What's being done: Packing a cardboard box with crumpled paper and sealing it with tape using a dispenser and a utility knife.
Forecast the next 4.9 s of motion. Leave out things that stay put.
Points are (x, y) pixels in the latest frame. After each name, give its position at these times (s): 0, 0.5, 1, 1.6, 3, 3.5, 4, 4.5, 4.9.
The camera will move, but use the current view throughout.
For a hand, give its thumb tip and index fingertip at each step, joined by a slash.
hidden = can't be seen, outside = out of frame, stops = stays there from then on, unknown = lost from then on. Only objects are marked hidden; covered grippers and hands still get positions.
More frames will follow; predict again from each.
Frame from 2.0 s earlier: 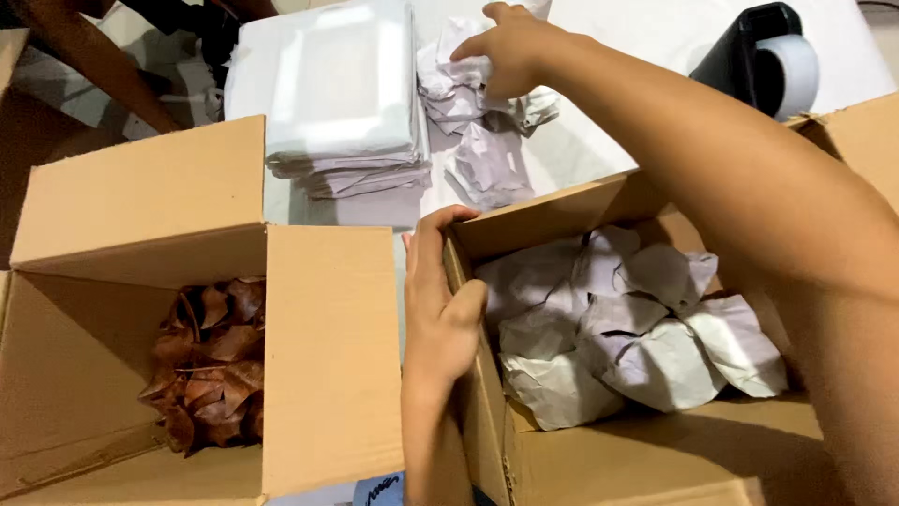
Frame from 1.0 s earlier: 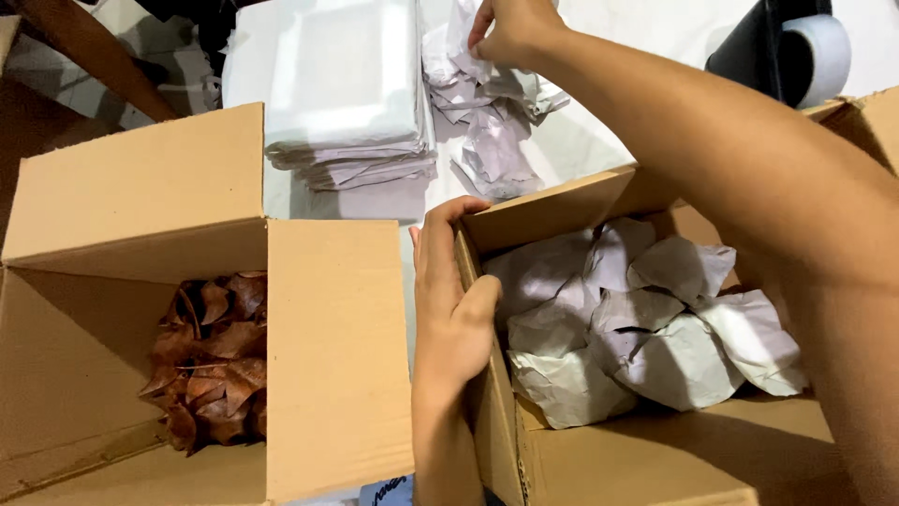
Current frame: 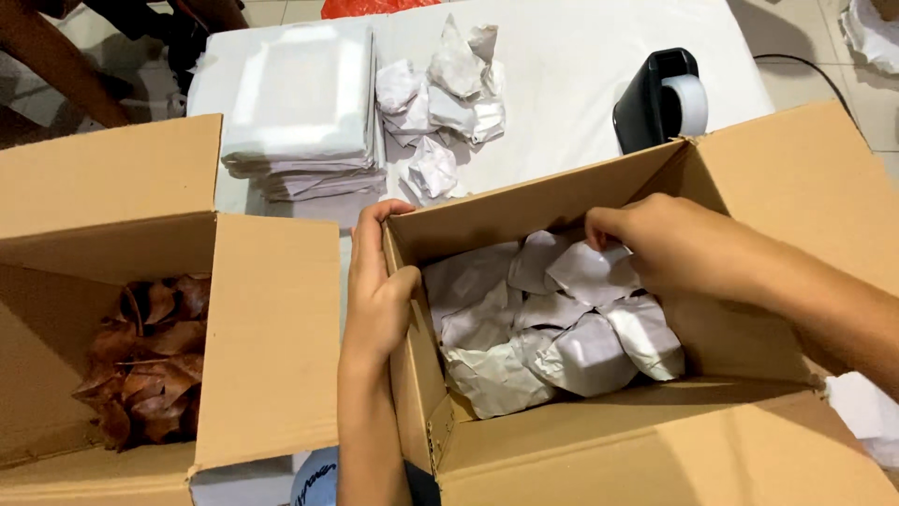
open cardboard box with paper filling: (590, 316) (589, 313) (587, 313) (590, 312) (538, 284) (540, 285) (542, 288) (544, 290) (551, 292)
crumpled lilac-white paper: (590, 270) (585, 255) (578, 252) (584, 243) (575, 238) stops
crumpled greyish paper: (483, 44) (483, 44) (483, 44) (483, 44) (483, 44) (483, 44) (483, 44) (479, 48) (454, 43)
left hand: (408, 292)/(409, 216) (410, 290)/(412, 212) (412, 292)/(412, 215) (413, 293)/(414, 214) (394, 278)/(398, 216) (393, 280)/(399, 214) stops
right hand: (642, 264)/(597, 233) (612, 240)/(608, 232) (603, 253)/(599, 253) (626, 276)/(599, 272) (447, 106)/(440, 100) (443, 112)/(422, 94) (446, 111)/(435, 99) (464, 102)/(458, 110) (483, 68)/(469, 64)

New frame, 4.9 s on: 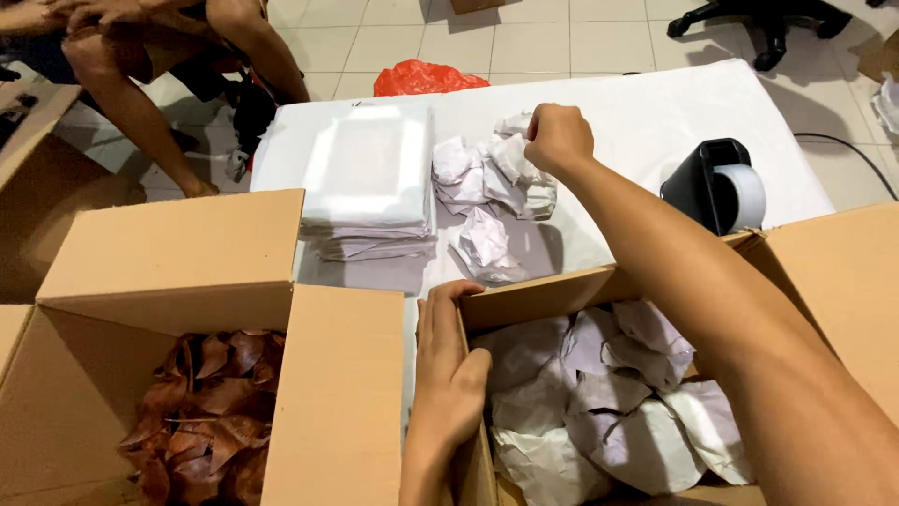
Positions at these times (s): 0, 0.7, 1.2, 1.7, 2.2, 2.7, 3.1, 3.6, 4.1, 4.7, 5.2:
open cardboard box with paper filling: (646, 387) (644, 387) (656, 411) (657, 413) (666, 407) (667, 400) (665, 402) (670, 402) (654, 405) (638, 390) (658, 401)
crumpled off-white paper: (514, 157) (512, 169) (574, 152) (604, 386) (606, 397) (599, 399) (601, 402) (612, 392) stops
crumpled white paper: (503, 187) (503, 187) (503, 187) (503, 187) (503, 187) (503, 187) (503, 187) (503, 187) (503, 187) (499, 179) (501, 145)
right hand: (546, 148)/(532, 143) (517, 167)/(510, 166) (599, 167)/(585, 104) (637, 385)/(593, 350) (626, 392)/(604, 370) (613, 414)/(593, 380) (615, 421)/(593, 389) (590, 186)/(616, 236) (534, 228)/(494, 215) (518, 241)/(493, 206) (520, 157)/(511, 161)

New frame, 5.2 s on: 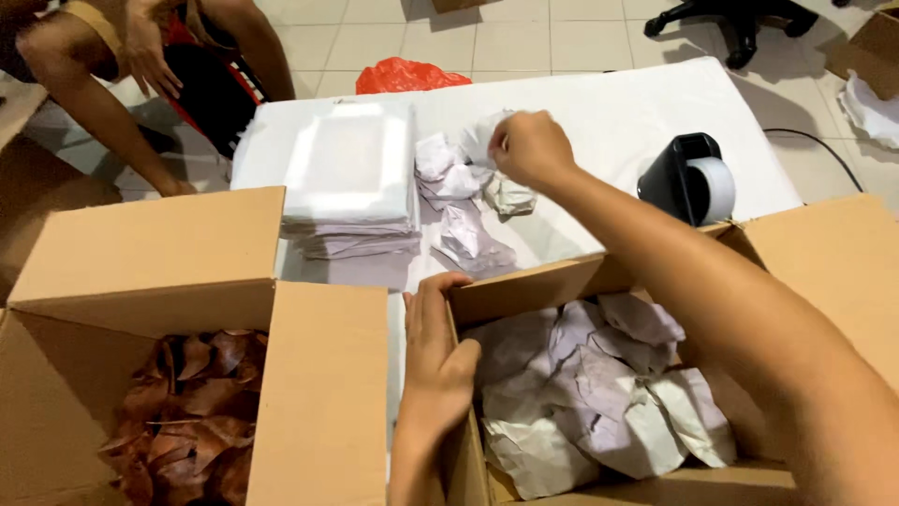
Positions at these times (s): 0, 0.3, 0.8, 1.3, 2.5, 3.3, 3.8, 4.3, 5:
open cardboard box with paper filling: (639, 379) (645, 391) (623, 374) (609, 364) (627, 377) (613, 362) (596, 357) (604, 365) (630, 395)
crumpled white paper: (485, 138) (523, 133) (556, 413) (538, 451) stops
crumpled white paper: (514, 197) (514, 197) (514, 197) (514, 197) (514, 197) (514, 197) (497, 200) (489, 190) (591, 142)
right hand: (503, 149)/(495, 154) (559, 169)/(562, 163) (600, 405)/(606, 411) (584, 444)/(567, 430) (565, 387)/(541, 371) (527, 178)/(496, 144) (486, 222)/(514, 202) (490, 204)/(508, 192) (619, 128)/(601, 134)

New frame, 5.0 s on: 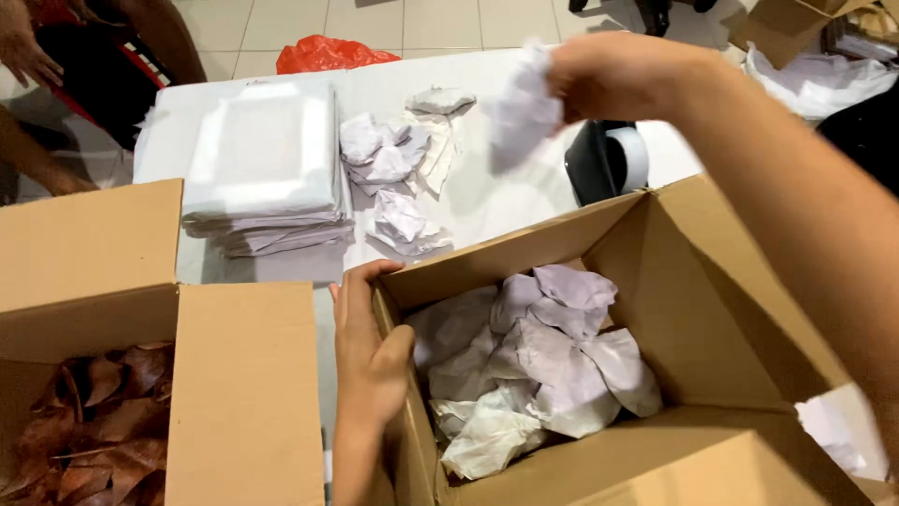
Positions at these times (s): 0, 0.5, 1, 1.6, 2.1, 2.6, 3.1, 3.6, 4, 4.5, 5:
open cardboard box with paper filling: (576, 358) (578, 361) (580, 352) (580, 354) (582, 356) (584, 358) (591, 361) (572, 381) (566, 389) (530, 371) (529, 366)
crumpled white paper: (523, 110) (594, 303) (588, 308) (568, 288) (568, 291) (568, 311) (563, 310) (585, 307) stops
left hand: (399, 339)/(400, 274) (405, 341)/(407, 277) (415, 337)/(415, 275) (415, 349)/(411, 274) (417, 348)/(413, 273) (420, 351)/(418, 274) (415, 351)/(419, 269) (399, 352)/(407, 274) (392, 360)/(397, 285) (388, 358)/(398, 278) (391, 355)/(397, 276)
right hand: (549, 94)/(533, 102) (605, 283)/(596, 291) (594, 294)/(556, 271) (588, 294)/(593, 282) (592, 311)/(583, 292) (582, 313)/(575, 301) (566, 309)/(570, 299) (540, 245)/(535, 241) (419, 170)/(403, 167) (378, 208)/(356, 182) (389, 188)/(368, 170)

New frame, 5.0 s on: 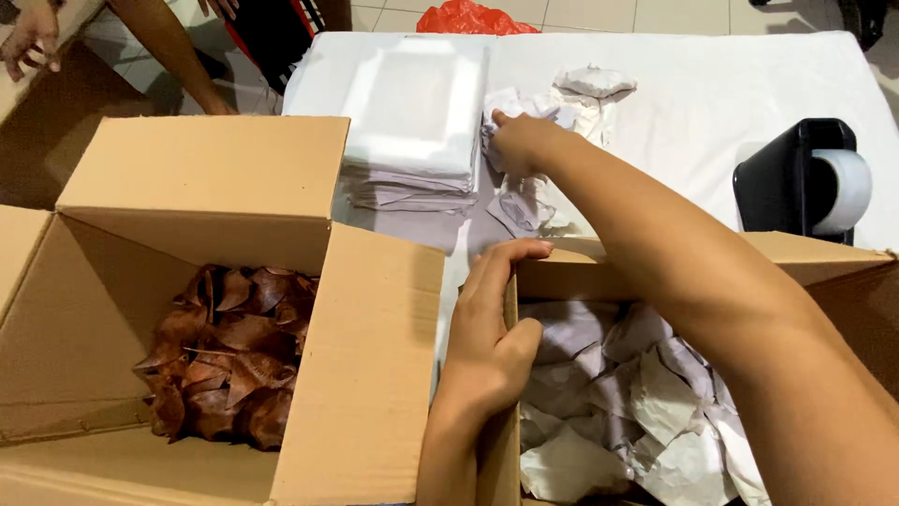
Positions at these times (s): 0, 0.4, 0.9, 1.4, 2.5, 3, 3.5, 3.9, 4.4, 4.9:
open cardboard box with paper filling: (688, 394) (710, 413) (732, 429) (736, 422) (715, 394) (710, 389) (709, 387) (708, 391) (694, 388) (702, 393)
crumpled lilac-white paper: (503, 119) (516, 101) (689, 168) (632, 402) (657, 448) (656, 443) (670, 461) (671, 463) (642, 478) (651, 481)
left hand: (521, 335)/(546, 256) (525, 339)/(549, 259) (528, 334)/(550, 261) (530, 323)/(555, 263) (535, 311)/(552, 256) stops
right hand: (519, 164)/(500, 141) (550, 87)/(527, 91) (776, 153)/(779, 133) (682, 383)/(663, 358) (710, 423)/(687, 420) (666, 418)/(656, 415) (679, 426)/(658, 424) (653, 431)/(620, 437) (638, 466)/(595, 468) (644, 452)/(561, 433)

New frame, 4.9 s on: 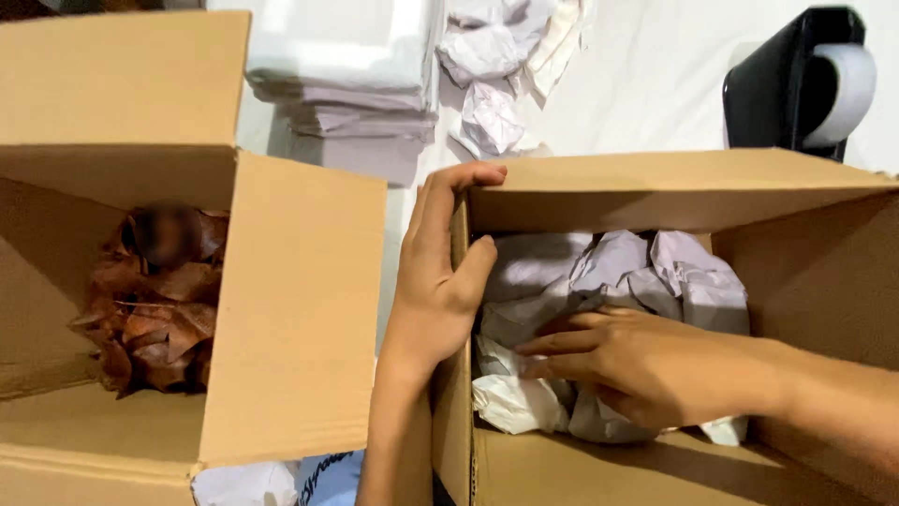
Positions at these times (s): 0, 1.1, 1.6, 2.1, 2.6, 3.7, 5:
open cardboard box with paper filling: (660, 333) (654, 313) (667, 317) (671, 323) (688, 355) (697, 359) (700, 360)
crumpled lilac-white paper: (607, 415) (633, 397) stops
crumpled lilac-white paper: (490, 118) (490, 118) (477, 115) (475, 38) (707, 135) (705, 260) (697, 259)
right hand: (600, 388)/(515, 373) (503, 116)/(475, 124) (490, 136)/(465, 141) (493, 70)/(469, 78) (730, 191)/(686, 130) (722, 281)/(703, 241) (691, 266)/(711, 254)

